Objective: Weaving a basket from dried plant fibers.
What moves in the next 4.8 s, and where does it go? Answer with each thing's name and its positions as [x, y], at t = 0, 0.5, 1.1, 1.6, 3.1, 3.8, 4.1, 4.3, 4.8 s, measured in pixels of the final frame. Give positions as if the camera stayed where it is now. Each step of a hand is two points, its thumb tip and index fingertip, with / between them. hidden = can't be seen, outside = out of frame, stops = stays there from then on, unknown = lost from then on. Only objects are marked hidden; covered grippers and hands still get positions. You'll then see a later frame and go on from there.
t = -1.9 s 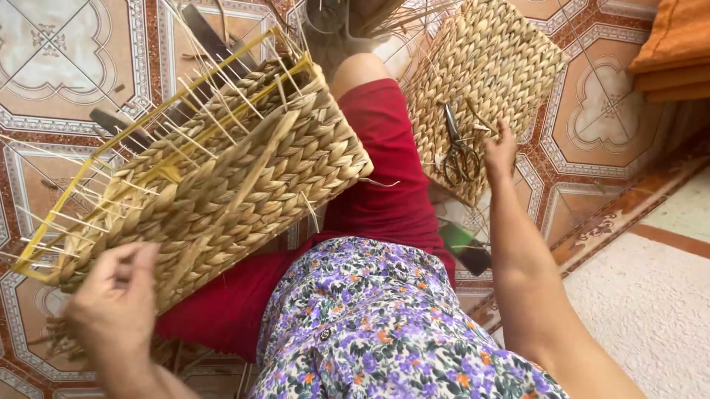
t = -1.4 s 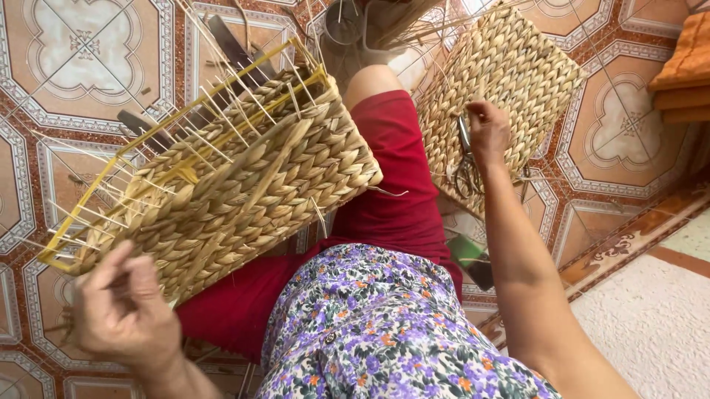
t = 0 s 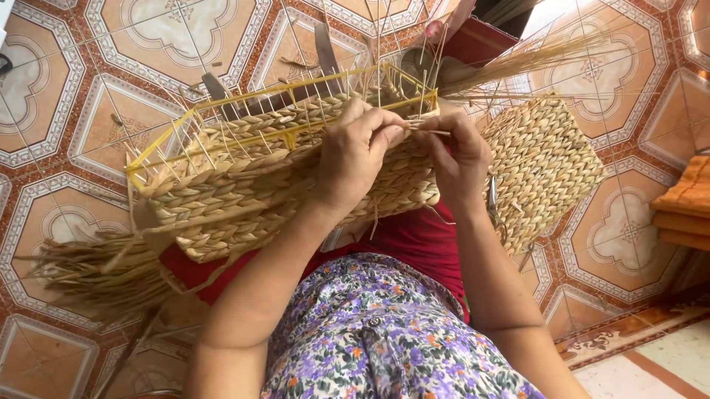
woven basket with yellow wire frame: [286, 166] [286, 169] [285, 169] [289, 170] [294, 168] stops
dried fiber weaving strand: [266, 183] [258, 192] [356, 148] [296, 154] [348, 141] [330, 161] [272, 202] [264, 217] [357, 160]
left hand: [401, 130]/[398, 120] [400, 128]/[391, 124] [354, 153]/[349, 152] [381, 133]/[376, 118] [338, 154]/[328, 149] [379, 125]/[375, 117] [327, 164]/[326, 99] [362, 153]/[338, 122] [326, 176]/[346, 140]
right hand: [419, 133]/[426, 129] [413, 140]/[417, 135] [398, 133]/[388, 117] [394, 120]/[397, 114] [374, 137]/[375, 127] [392, 118]/[397, 111] [382, 128]/[383, 122] [384, 132]/[381, 131] [402, 121]/[398, 119]

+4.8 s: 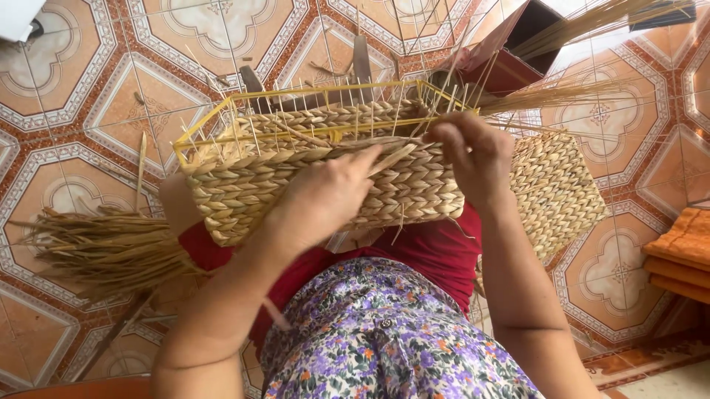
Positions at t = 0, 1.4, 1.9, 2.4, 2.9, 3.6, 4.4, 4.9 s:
woven basket with yellow wire frame: [324, 164] [335, 163] [333, 164] [332, 161] [333, 164] stops
dried fiber weaving strand: [383, 161] [335, 153] [267, 168] [318, 129] [330, 179] [279, 201] [302, 189] [360, 186]
left hand: [354, 170]/[379, 139] [312, 152]/[310, 160] [363, 148]/[364, 142] [385, 195]/[369, 175] [395, 164]/[386, 160] [346, 175]/[353, 158] [361, 167]/[347, 162] [365, 144]/[367, 137]
right hand: [435, 128]/[432, 125] [405, 126]/[413, 123] [411, 144]/[405, 127] [391, 135]/[399, 128] [397, 136]/[400, 130] [412, 125]/[414, 118] [380, 138]/[386, 129] [382, 133]/[383, 129]

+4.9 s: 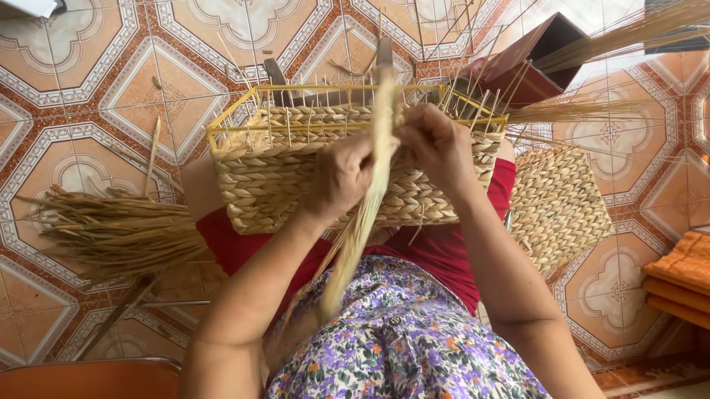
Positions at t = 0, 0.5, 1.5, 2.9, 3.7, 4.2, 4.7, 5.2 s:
dried fiber weaving strand: [375, 183] [251, 222] [258, 194] [380, 196] [410, 182] [386, 150] [372, 160] [373, 158]
left hand: [384, 140]/[387, 134] [349, 160]/[331, 155] [347, 160]/[341, 156] [380, 142]/[379, 130] [391, 145]/[383, 139] [389, 149]/[383, 138] [362, 146]/[356, 132] [364, 140]/[353, 146]
right hand: [400, 131]/[401, 128] [394, 129]/[402, 128] [385, 136]/[388, 131] [404, 142]/[391, 137] [393, 131]/[384, 135] [392, 134]/[383, 135] [383, 114]/[378, 111] [369, 133]/[362, 134]

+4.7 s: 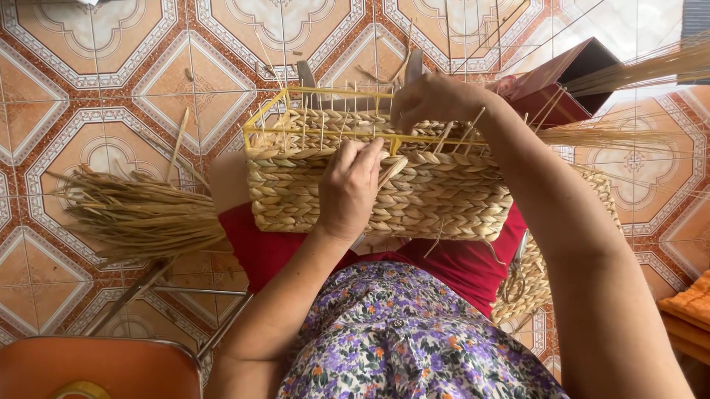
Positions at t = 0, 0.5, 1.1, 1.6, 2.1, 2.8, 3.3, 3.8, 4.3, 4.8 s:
woven basket with yellow wire frame: [377, 164] [376, 168] [372, 179] [379, 175] [390, 171] [393, 169] [387, 167] stops
dried fiber weaving strand: [390, 168] [393, 166] [318, 203] [313, 171] [317, 181] [303, 183] [349, 156] [342, 209] [269, 184] [296, 102]
left hand: [383, 153]/[379, 140] [385, 148]/[374, 153] [243, 262]/[246, 257] [199, 181]/[209, 186] [219, 191]/[231, 192] [377, 175]/[390, 150] [360, 139]/[365, 153] [364, 169]/[362, 157] [362, 184]/[357, 163] [327, 149]/[345, 150]
right hand: [403, 124]/[399, 122] [390, 142]/[383, 142] [414, 83]/[405, 79] [421, 165]/[419, 156] [526, 162]/[528, 141] [482, 155]/[480, 137] [392, 146]/[396, 137] [389, 153]/[379, 144] [401, 141]/[401, 136] [378, 153]/[380, 146]

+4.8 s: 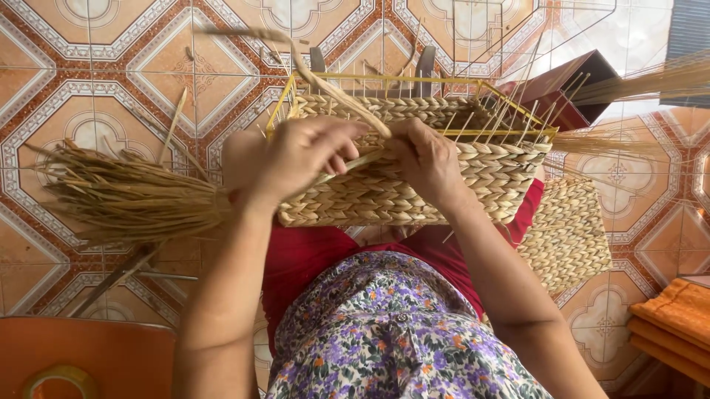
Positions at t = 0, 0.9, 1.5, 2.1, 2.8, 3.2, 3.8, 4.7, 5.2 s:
dried fiber weaving strand: [316, 80] [284, 163] [302, 172] [272, 200] [349, 155] [327, 152] [320, 154] [278, 148] [314, 194]
left hand: [345, 130]/[363, 133] [365, 181]/[364, 134] [344, 134]/[357, 135] [338, 161]/[330, 141] [338, 173]/[337, 159] [347, 141]/[359, 122] [309, 157]/[309, 158] [277, 124]/[306, 135] [344, 184]/[342, 171]
right hand: [391, 141]/[394, 134] [390, 134]/[397, 135] [377, 143]/[380, 133] [375, 145]/[369, 140] [369, 151]/[366, 140] [367, 138]/[370, 132] [356, 146]/[355, 140] [343, 146]/[346, 138] [343, 143]/[341, 134]

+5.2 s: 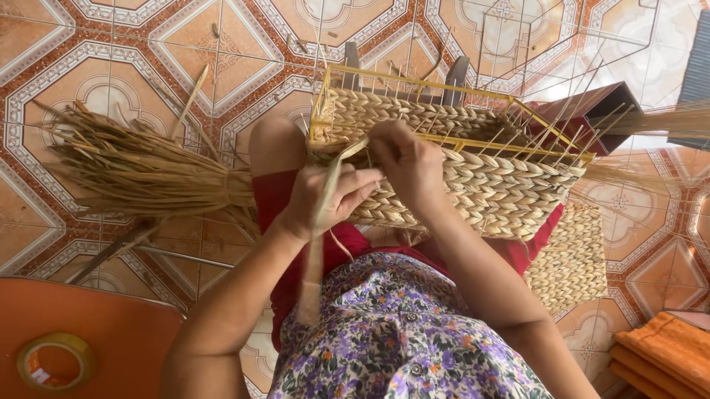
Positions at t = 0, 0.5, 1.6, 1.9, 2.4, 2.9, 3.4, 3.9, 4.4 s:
woven basket with yellow wire frame: [442, 158] [444, 159] [444, 163] [442, 160] [416, 160] [384, 119] stops
tied bundle of dried fibers: [150, 168] [150, 168] [150, 168] [150, 168] [150, 168] [124, 148] [126, 146] [104, 145] [31, 126]
dried fiber weaving strand: [331, 188] [241, 147] [348, 115] [294, 166] [344, 184] stops
left hand: [377, 181]/[377, 167] [321, 145]/[301, 126] [360, 152]/[361, 142] [344, 152]/[327, 132] [214, 150]/[222, 145] [237, 160]/[242, 172] [240, 172]/[248, 179] [183, 169]/[197, 167] [29, 142]/[55, 123]
right hand: [377, 140]/[376, 131] [375, 135]/[384, 134] [371, 138]/[373, 134] [358, 145]/[353, 139] [383, 152]/[380, 136] [427, 172]/[423, 168] [422, 184]/[418, 179] [419, 186]/[415, 181] [426, 197]/[422, 189]

